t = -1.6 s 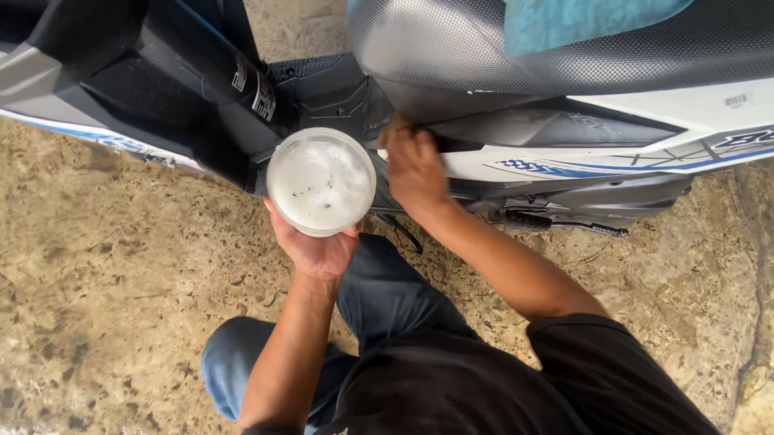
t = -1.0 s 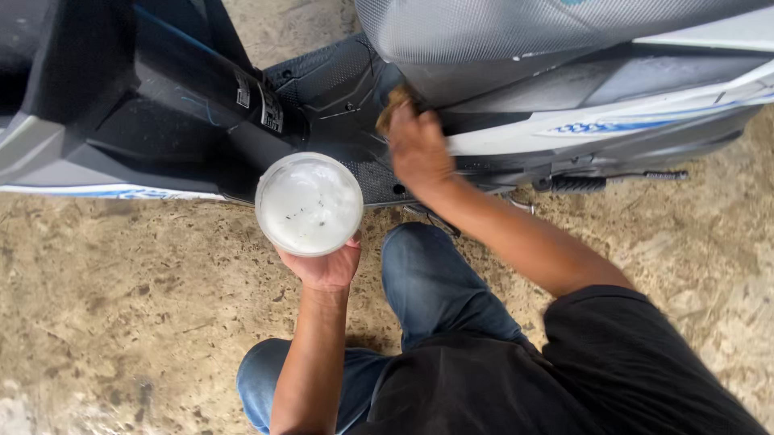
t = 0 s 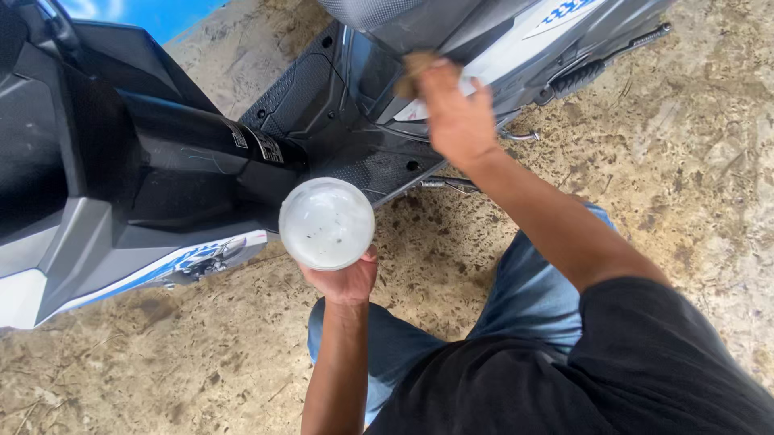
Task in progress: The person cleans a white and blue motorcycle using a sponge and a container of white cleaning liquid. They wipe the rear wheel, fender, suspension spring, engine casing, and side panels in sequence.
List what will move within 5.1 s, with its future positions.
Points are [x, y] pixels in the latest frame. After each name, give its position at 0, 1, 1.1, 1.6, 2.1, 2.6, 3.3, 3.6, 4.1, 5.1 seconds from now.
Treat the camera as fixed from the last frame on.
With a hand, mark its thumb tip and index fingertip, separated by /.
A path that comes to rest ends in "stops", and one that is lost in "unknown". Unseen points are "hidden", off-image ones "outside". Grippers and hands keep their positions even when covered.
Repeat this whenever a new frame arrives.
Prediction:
clear plastic jar of white liquid: [327, 224] [323, 247] [316, 246] [339, 225] [377, 213] [392, 224] [345, 256] [348, 259] [359, 247] [368, 264]
brown sponge: [416, 73] [430, 151] [365, 159] [404, 174] [472, 200] [460, 224] [385, 170] [355, 141] [345, 160] [368, 56]
left hand: [290, 236]/[325, 198] [287, 249]/[318, 214] [289, 252]/[321, 219] [283, 241]/[324, 203] [331, 231]/[347, 180] [361, 235]/[356, 189] [304, 271]/[330, 238] [305, 272]/[332, 238] [317, 256]/[351, 225] [325, 264]/[363, 231]
right hand: [439, 109]/[427, 74] [426, 180]/[422, 150] [382, 193]/[369, 165] [377, 215]/[373, 193] [471, 200]/[484, 199] [449, 222]/[437, 190] [388, 186]/[392, 161] [370, 159]/[362, 133] [355, 164]/[354, 154] [395, 86]/[374, 52]

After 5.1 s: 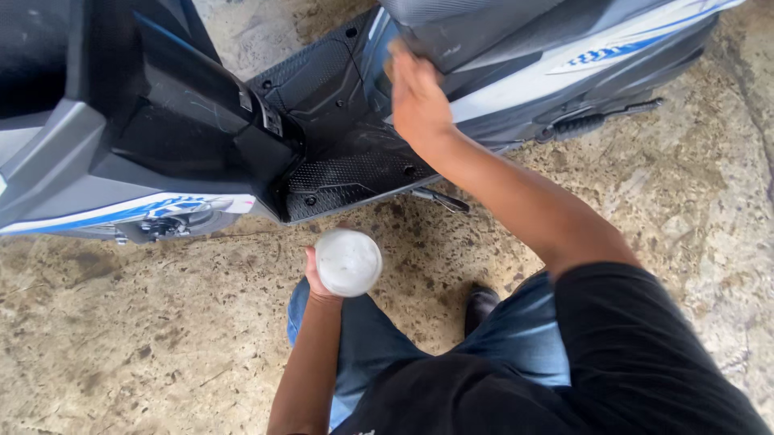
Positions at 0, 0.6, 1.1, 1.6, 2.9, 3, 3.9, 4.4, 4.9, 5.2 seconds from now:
clear plastic jar of white liquid: [347, 262] [342, 266] [341, 258] [342, 266] [332, 265] [335, 256] [365, 243] [396, 250] [378, 263] [381, 262]
brown sponge: [395, 58] [372, 3] [393, 35] [443, 52] [473, 85] [529, 79] [511, 120] [471, 177] [459, 176] [444, 175]
left hand: [304, 252]/[349, 229] [308, 246]/[356, 222] [327, 238]/[367, 215] [321, 240]/[358, 216] [315, 235]/[352, 219] [319, 228]/[355, 213] [350, 227]/[386, 207] [372, 233]/[405, 207] [362, 252]/[394, 223] [361, 242]/[392, 212]
right hand: [414, 94]/[403, 56] [402, 80]/[393, 34] [405, 82]/[403, 41] [456, 101]/[446, 58] [492, 122]/[490, 92] [511, 113]/[531, 76] [504, 136]/[525, 107] [472, 174]/[474, 163] [462, 174]/[443, 164] [459, 169]/[435, 163]

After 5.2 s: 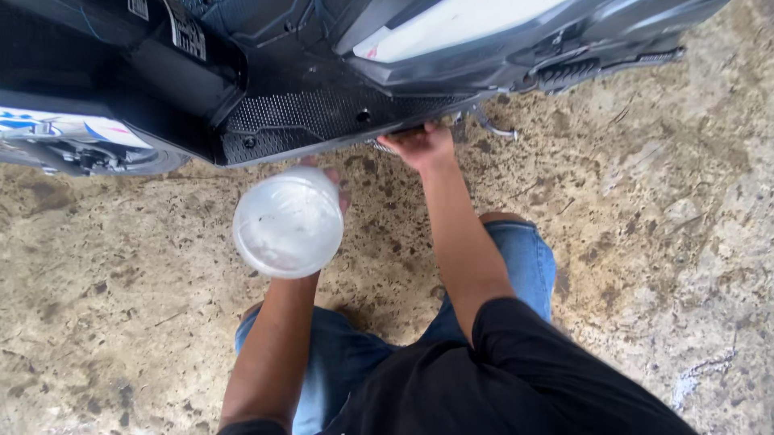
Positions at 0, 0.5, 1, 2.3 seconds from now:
clear plastic jar of white liquid: [290, 221] [252, 237] [176, 264] [129, 261]
brown sponge: [411, 130] [455, 132] [330, 165] [251, 181]
left hand: [266, 195]/[309, 162] [230, 215]/[270, 174] [159, 241]/[195, 195] [104, 259]/[127, 209]
right hand: [428, 125]/[402, 115] [439, 139]/[440, 127] [330, 156]/[333, 145] [280, 155]/[267, 165]

